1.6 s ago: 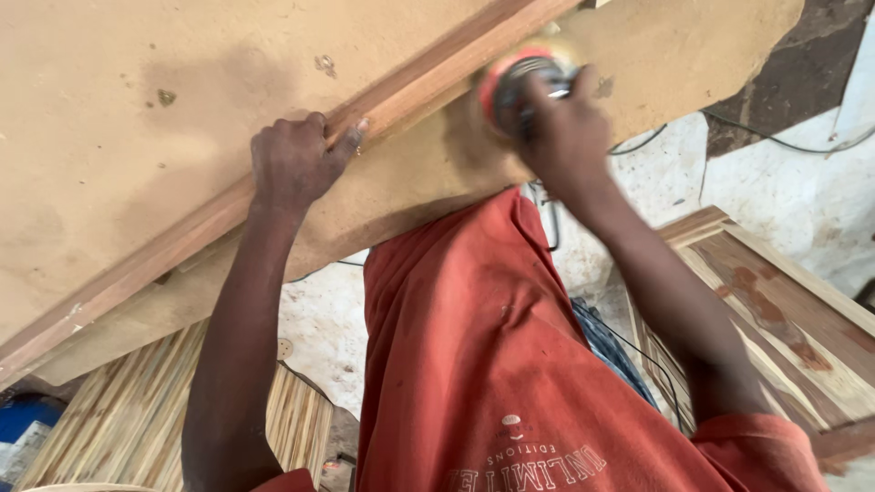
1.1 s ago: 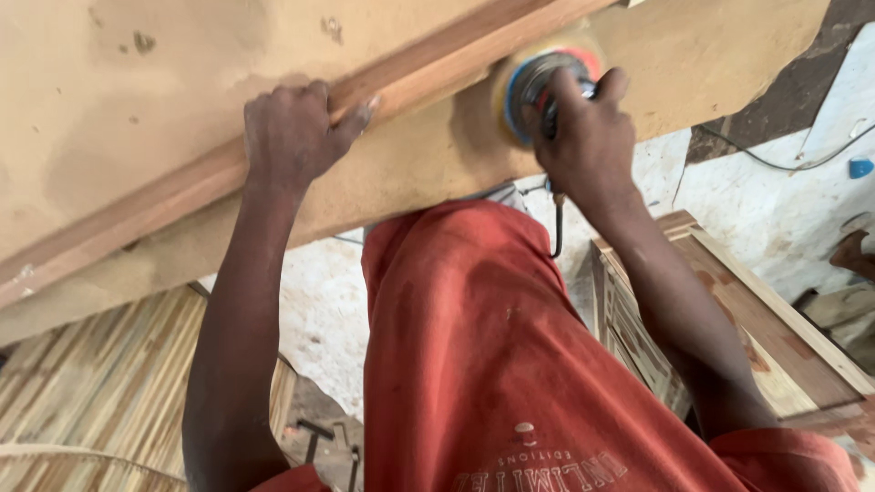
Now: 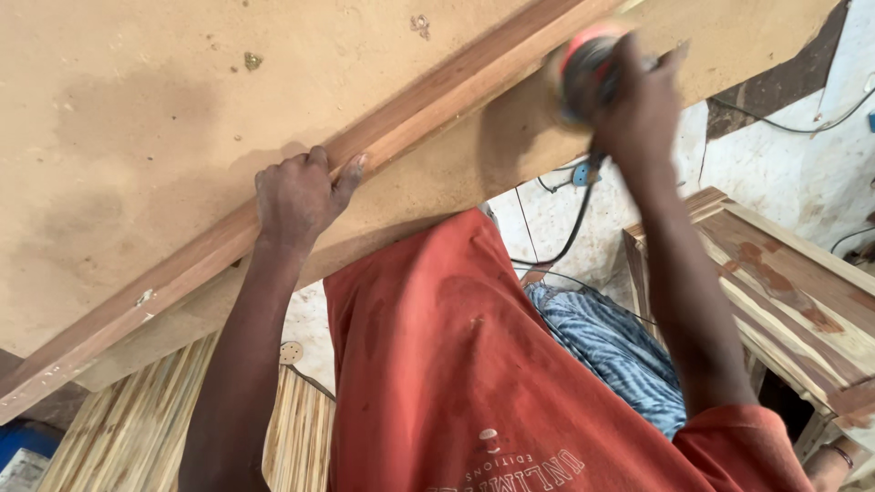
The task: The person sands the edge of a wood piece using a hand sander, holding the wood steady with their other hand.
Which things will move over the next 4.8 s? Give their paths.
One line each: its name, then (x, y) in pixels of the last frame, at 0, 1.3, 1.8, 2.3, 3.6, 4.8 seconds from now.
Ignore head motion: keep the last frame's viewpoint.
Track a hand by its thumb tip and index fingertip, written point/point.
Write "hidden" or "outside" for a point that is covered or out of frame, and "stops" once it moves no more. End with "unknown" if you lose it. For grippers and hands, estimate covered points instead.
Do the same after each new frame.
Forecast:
round pneumatic hand sander: (595, 75) (449, 180) (437, 207) (545, 129) (581, 70) hidden
left hand: (359, 157)/(318, 176) (298, 260)/(253, 242) (307, 264)/(259, 238) (281, 256)/(237, 241) (273, 249)/(237, 231) (280, 251)/(246, 238)
right hand: (583, 81)/(612, 56) (441, 188)/(458, 174) (428, 216)/(444, 191) (538, 138)/(564, 125) (592, 70)/(610, 44) unknown

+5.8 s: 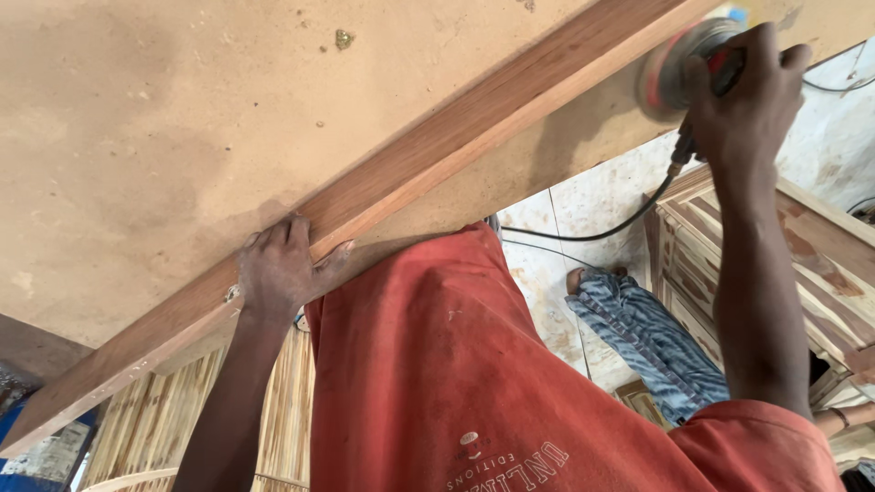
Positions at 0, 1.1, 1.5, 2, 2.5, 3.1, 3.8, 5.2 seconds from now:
round pneumatic hand sander: (694, 68) (420, 184) (416, 197) (380, 212) (351, 215) (319, 226) (357, 198) (385, 187)
left hand: (348, 245)/(302, 236) (323, 198)/(290, 196) (315, 205)/(283, 203) (259, 232)/(229, 224) (212, 239)/(192, 239) (207, 241)/(191, 239) (205, 237)/(186, 232) (210, 242)/(189, 242)
right hand: (693, 82)/(722, 69) (404, 194)/(422, 178) (409, 209)/(427, 186) (368, 222)/(381, 211) (337, 216)/(356, 195) (314, 243)/(323, 223) (344, 205)/(365, 183) (380, 200)/(392, 182)

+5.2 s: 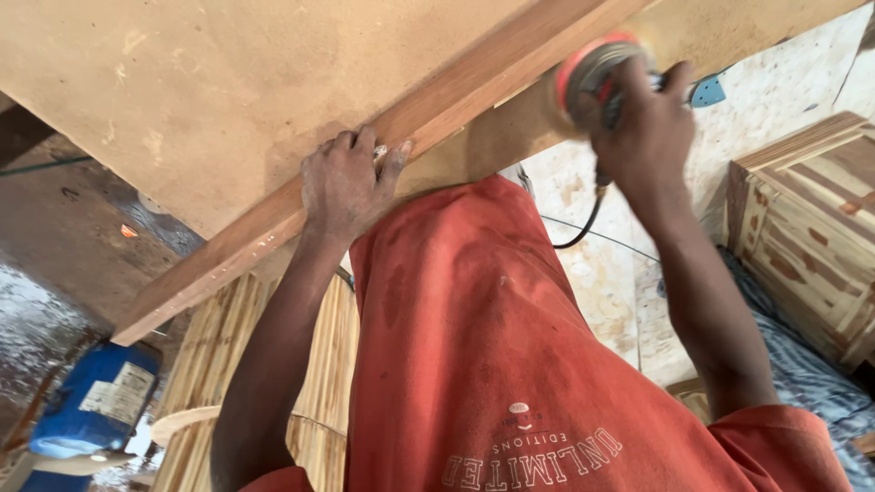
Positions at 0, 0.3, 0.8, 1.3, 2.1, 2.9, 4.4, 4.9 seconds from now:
round pneumatic hand sander: (604, 86) (527, 115) (523, 106) (620, 66) (679, 58) (765, 15) hidden outside
left hand: (404, 145)/(372, 150) (400, 132)/(370, 137) (391, 119)/(361, 126) (404, 137)/(369, 142) (425, 152)/(392, 151) (505, 131)/(509, 68) (503, 152)/(490, 111) (507, 144)/(494, 109)
right hand: (591, 103)/(617, 78) (503, 133)/(527, 114) (511, 119)/(540, 95) (616, 71)/(654, 45) (672, 74)/(705, 44) (753, 22)/(796, 1) unknown

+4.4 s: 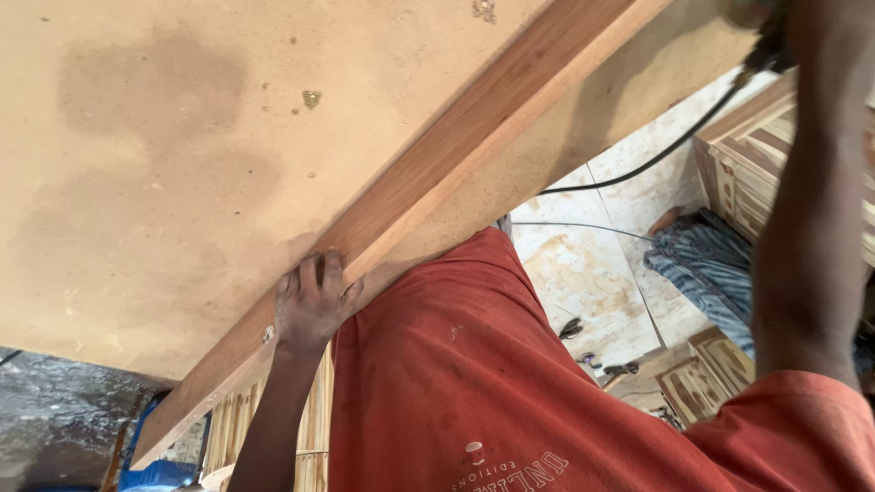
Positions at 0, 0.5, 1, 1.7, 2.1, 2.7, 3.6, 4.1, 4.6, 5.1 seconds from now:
round pneumatic hand sander: hidden (647, 58) (630, 52) (337, 279) (317, 302) (291, 304) (273, 326) (236, 325) (264, 301) (238, 341)
left hand: (359, 280)/(332, 252) (356, 276)/(331, 254) (358, 264)/(331, 242) (233, 317)/(219, 309) (195, 338)/(171, 332) (176, 330)/(153, 325) (160, 329)/(148, 322) (175, 353)/(138, 328) (99, 407)/(92, 396) (65, 427)/(79, 400)

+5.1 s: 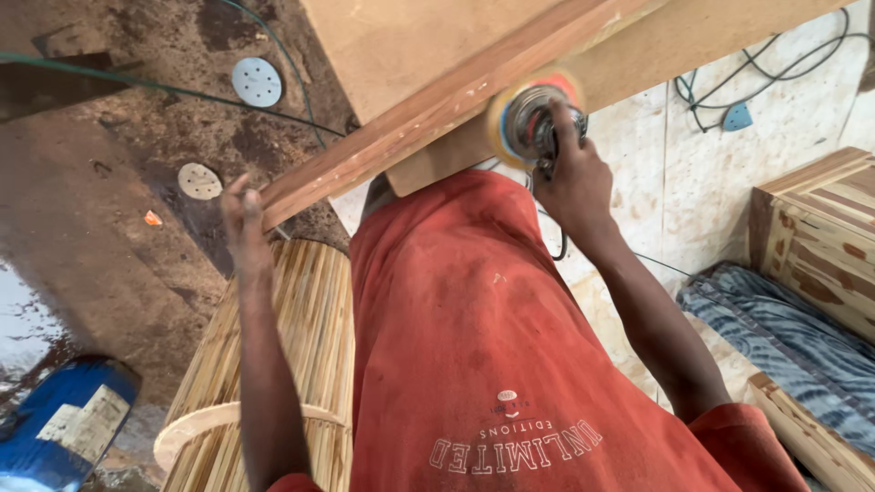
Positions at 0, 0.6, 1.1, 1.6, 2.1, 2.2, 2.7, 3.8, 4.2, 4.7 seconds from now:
round pneumatic hand sander: (536, 122) (432, 175) (426, 199) (440, 184) (417, 195) (438, 186) (514, 146) (600, 109) (450, 175) (484, 168)
left hand: (251, 197)/(253, 187) (245, 199)/(259, 195) (317, 176)/(322, 179) (318, 177)/(319, 174) (316, 177)/(323, 174) (316, 179)/(323, 175) (291, 199)/(303, 191) (283, 218)/(282, 209) (290, 175)/(294, 175) (296, 185)/(304, 184)
right hand: (544, 166)/(557, 98) (457, 214)/(427, 173) (448, 232)/(421, 201) (464, 225)/(448, 171) (440, 235)/(419, 193) (462, 226)/(446, 176) (527, 182)/(541, 127) (621, 150)/(646, 92) (458, 221)/(449, 170) (489, 218)/(485, 162)

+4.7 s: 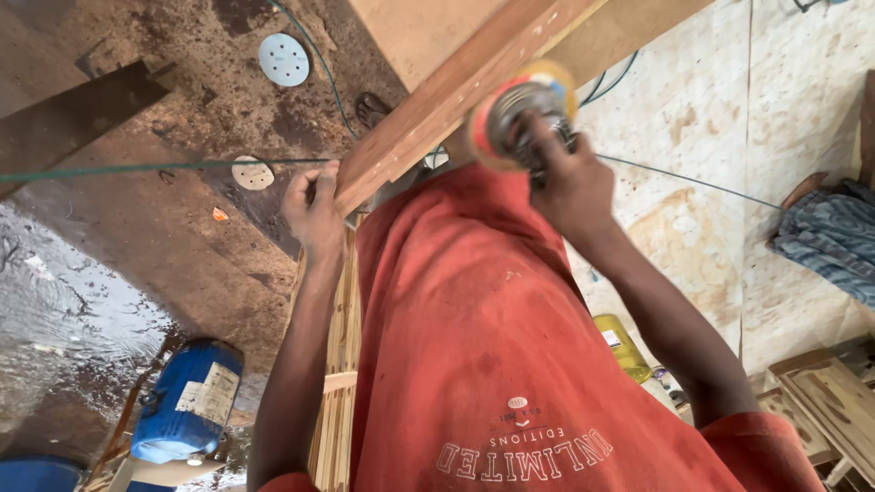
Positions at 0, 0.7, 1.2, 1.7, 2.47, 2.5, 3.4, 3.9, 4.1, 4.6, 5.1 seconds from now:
round pneumatic hand sander: (524, 122) (588, 67) (681, 13) outside outside outside (628, 34) (477, 139) (418, 175) (454, 141) (490, 125)
left hand: (327, 172)/(335, 170) (310, 197)/(319, 193) (311, 194)/(321, 190) (312, 196)/(322, 191) (311, 193)/(322, 190) (311, 192)/(323, 188) (315, 187)/(328, 188) (336, 126)/(349, 155) (338, 122)/(344, 150) (334, 124)/(342, 147) (336, 141)/(345, 163)
right hand: (536, 176)/(525, 116) (607, 120)/(614, 53) (693, 52)/outside (681, 46)/outside outside outside (620, 46)/outside (477, 178)/(478, 122) (430, 225)/(414, 171) (463, 174)/(458, 120) (485, 165)/(500, 107)

